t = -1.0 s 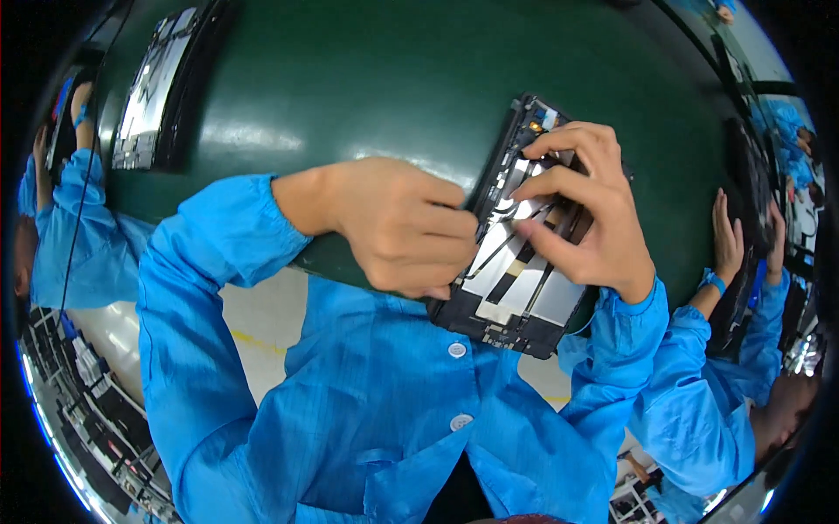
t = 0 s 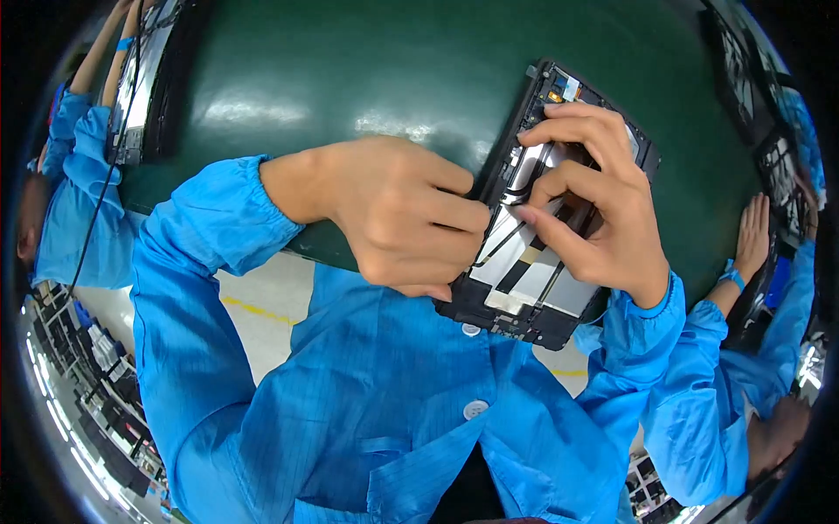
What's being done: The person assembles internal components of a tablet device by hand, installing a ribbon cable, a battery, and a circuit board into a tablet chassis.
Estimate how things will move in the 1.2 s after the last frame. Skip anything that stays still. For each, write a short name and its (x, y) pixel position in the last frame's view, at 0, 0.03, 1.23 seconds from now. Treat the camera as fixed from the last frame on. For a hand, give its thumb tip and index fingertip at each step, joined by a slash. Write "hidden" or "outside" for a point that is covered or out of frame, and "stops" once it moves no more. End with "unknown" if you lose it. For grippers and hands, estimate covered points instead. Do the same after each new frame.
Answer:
thin black cable: (509, 236) (508, 236) (516, 191)
left hand: (449, 291)/(453, 241) (449, 292)/(460, 240) (459, 231)/(484, 192)
right hand: (534, 224)/(551, 211) (533, 219)/(548, 207) (531, 182)/(551, 169)

